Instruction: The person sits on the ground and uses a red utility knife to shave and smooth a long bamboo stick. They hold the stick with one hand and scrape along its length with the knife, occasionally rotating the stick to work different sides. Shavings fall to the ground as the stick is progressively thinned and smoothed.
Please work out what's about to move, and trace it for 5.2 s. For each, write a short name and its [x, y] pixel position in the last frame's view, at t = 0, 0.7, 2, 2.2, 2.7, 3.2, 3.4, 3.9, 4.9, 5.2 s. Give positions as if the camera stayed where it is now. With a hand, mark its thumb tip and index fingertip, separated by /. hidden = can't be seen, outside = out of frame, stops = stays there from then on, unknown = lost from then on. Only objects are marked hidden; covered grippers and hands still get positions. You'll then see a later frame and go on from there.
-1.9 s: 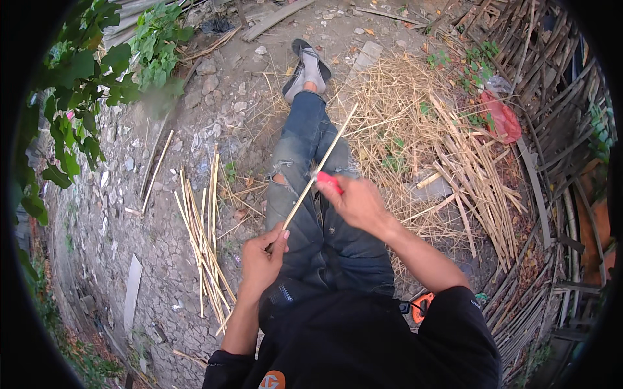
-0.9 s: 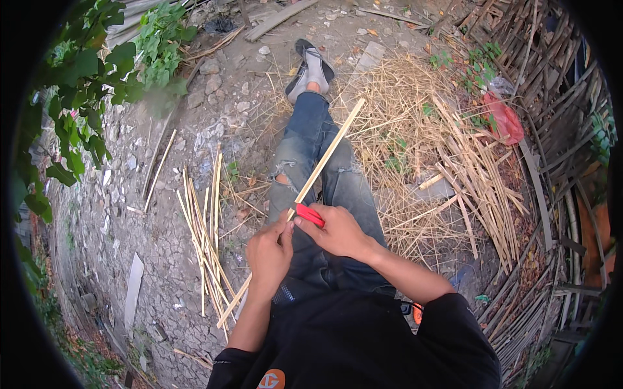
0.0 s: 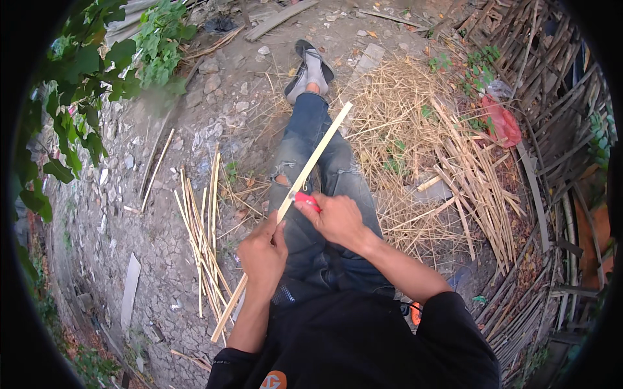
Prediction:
red utility knife: [308, 202] [348, 156] [344, 162] [387, 179] [396, 212] [371, 189] [366, 184] [365, 174] [357, 188] [348, 197]
thin bamboo strip: [282, 213] [280, 225] [309, 188] [284, 179] [294, 182] [313, 190] [321, 198] [326, 198] [329, 190] [333, 193]
left hand: [280, 225]/[276, 212] [276, 240]/[272, 229] [287, 233]/[283, 221] [269, 226]/[267, 217] [276, 226]/[273, 218] [296, 226]/[291, 217] [306, 228]/[301, 219] [309, 232]/[305, 223] [307, 228]/[302, 218] [308, 228]/[304, 218]
right hand: [299, 208]/[314, 208] [341, 155]/[350, 162] [337, 160]/[343, 172] [377, 160]/[374, 180] [393, 218]/[400, 220] [365, 186]/[371, 195] [358, 180]/[363, 192] [354, 174]/[356, 182] [340, 189]/[346, 200] [331, 198]/[343, 205]

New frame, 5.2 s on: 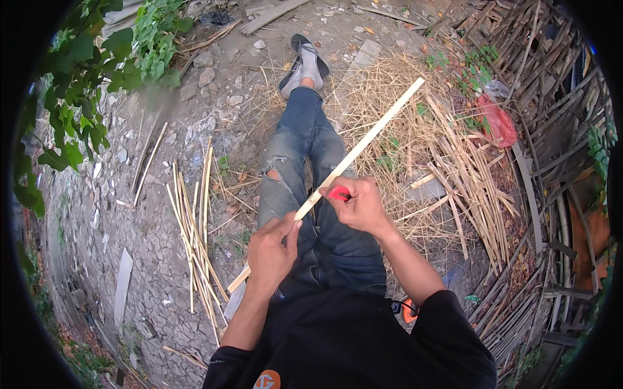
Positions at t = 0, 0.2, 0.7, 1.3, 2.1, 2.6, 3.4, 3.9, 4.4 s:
red utility knife: [339, 194] [326, 232] [336, 167] [320, 180] [336, 190] [317, 176] [310, 188] [359, 154] [311, 200]
thin bamboo strip: [323, 189] [279, 182] [300, 176] [308, 178] [317, 181] [298, 170] [293, 180] [293, 181] [301, 187]
left hand: [298, 224]/[294, 214] [272, 207]/[267, 200] [282, 211]/[279, 202] [285, 216]/[281, 208] [288, 217]/[284, 208] [280, 208]/[276, 199] [279, 217]/[275, 208] [266, 229]/[262, 220] [275, 222]/[270, 213]
right hand: [321, 194]/[334, 202] [308, 227]/[325, 231] [335, 164]/[343, 183] [316, 179]/[326, 206] [314, 203]/[321, 206] [316, 181]/[323, 191] [305, 188]/[319, 191] [352, 155]/[356, 169] [305, 204]/[317, 209]

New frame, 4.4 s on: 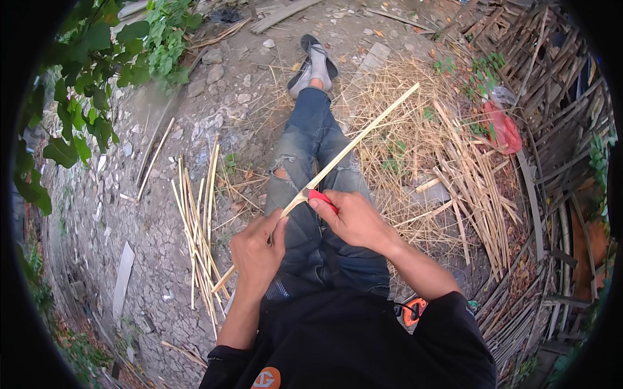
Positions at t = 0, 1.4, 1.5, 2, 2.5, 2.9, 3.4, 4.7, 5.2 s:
red utility knife: [320, 199] [399, 142] [403, 132] [434, 121] [339, 164] [315, 209] [300, 218] [348, 166] [406, 146]
thin bamboo strip: [311, 187] [295, 215] [296, 213] [293, 195] [311, 192] [303, 198] [290, 201] [281, 234] [291, 211]
left hand: [284, 220]/[279, 211] [258, 246]/[255, 240] [258, 249]/[254, 243] [258, 238]/[254, 236] [303, 224]/[298, 212] [301, 228]/[294, 203] [285, 224]/[274, 193] [274, 251]/[266, 219] [281, 237]/[279, 222]
right hand: [314, 204]/[325, 209] [387, 137]/[392, 153] [400, 126]/[404, 142] [425, 117]/[415, 128] [319, 168]/[321, 176] [303, 217]/[317, 214] [293, 222]/[312, 222] [345, 165]/[356, 176] [395, 141]/[389, 156]

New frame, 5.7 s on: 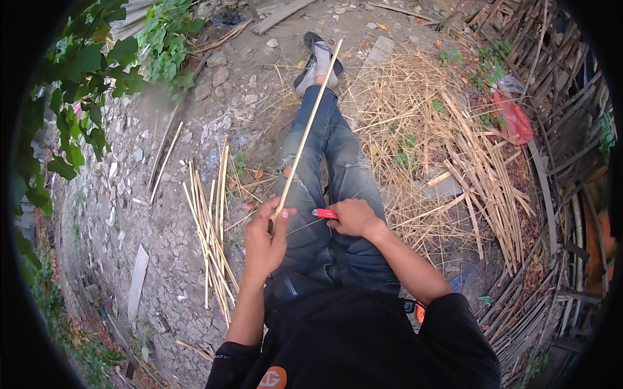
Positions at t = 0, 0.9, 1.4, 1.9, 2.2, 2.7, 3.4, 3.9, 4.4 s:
red utility knife: [326, 214] [458, 223] [460, 211] [453, 202] [454, 201] [447, 184] [446, 191] [493, 167] [529, 154]
thin bamboo strip: [289, 182] [224, 255] [235, 243] [236, 249] [235, 250] [236, 249] [237, 244] [239, 236] [240, 236]
long wide bamboo strip: hidden hidden hidden hidden hidden hidden hidden [474, 144] [507, 128]
left hand: [284, 213]/[285, 203] [229, 272]/[214, 265] [232, 257]/[223, 249] [237, 267]/[230, 258] [238, 270]/[230, 261] [235, 269]/[228, 258] [238, 262]/[232, 251] [244, 254]/[238, 243] [243, 253]/[238, 242]
right hand: [332, 220]/[335, 211] [450, 218]/[449, 220] [453, 211]/[457, 213] [445, 200]/[453, 209] [445, 202]/[455, 206] [439, 180]/[441, 188] [439, 179]/[440, 187] [480, 155]/[482, 159] [537, 128]/[534, 134]

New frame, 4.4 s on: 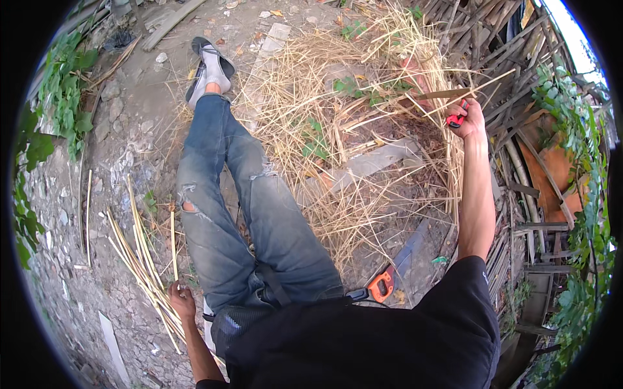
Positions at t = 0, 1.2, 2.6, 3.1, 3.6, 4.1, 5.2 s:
red utility knife: [456, 120] hidden [286, 121] [268, 164] [237, 156] [268, 106] [191, 105]
long wide bamboo strip: [426, 96] [475, 28] [170, 154] [228, 211] [184, 189] [141, 193] [173, 107]
left hand: [186, 289]/[177, 280] [167, 240]/[155, 227] [173, 206]/[177, 195] [213, 281]/[212, 250] [178, 254]/[185, 232] [140, 226]/[152, 199] [178, 125]/[176, 107]

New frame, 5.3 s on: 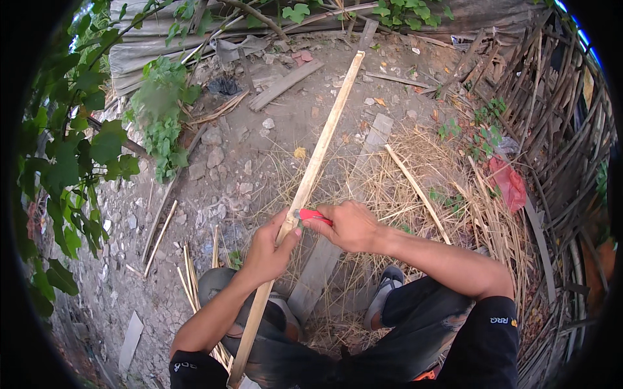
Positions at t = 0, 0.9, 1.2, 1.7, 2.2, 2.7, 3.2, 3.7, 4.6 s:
red utility knife: [313, 216] [476, 126] [364, 172] [353, 172] [367, 165] [355, 183] [330, 211] [400, 136] [424, 161]
long wide bamboo strip: [295, 213] [266, 243] [276, 217] [255, 205] [320, 234] [324, 222] [295, 223] [313, 249] [314, 252]
left hand: [298, 233]/[295, 211] [267, 267]/[268, 250] [282, 220]/[284, 210] [273, 176]/[261, 167] [304, 284]/[301, 265] [321, 232]/[322, 213] [295, 210]/[307, 197] [301, 256]/[315, 241] [305, 263]/[312, 244]
right hand: [309, 224]/[325, 222] [473, 122]/[474, 141] [349, 179]/[360, 187] [338, 178]/[347, 188] [348, 173]/[354, 188] [340, 189]/[345, 199] [323, 216]/[337, 224] [389, 136]/[396, 157] [415, 165]/[425, 165]

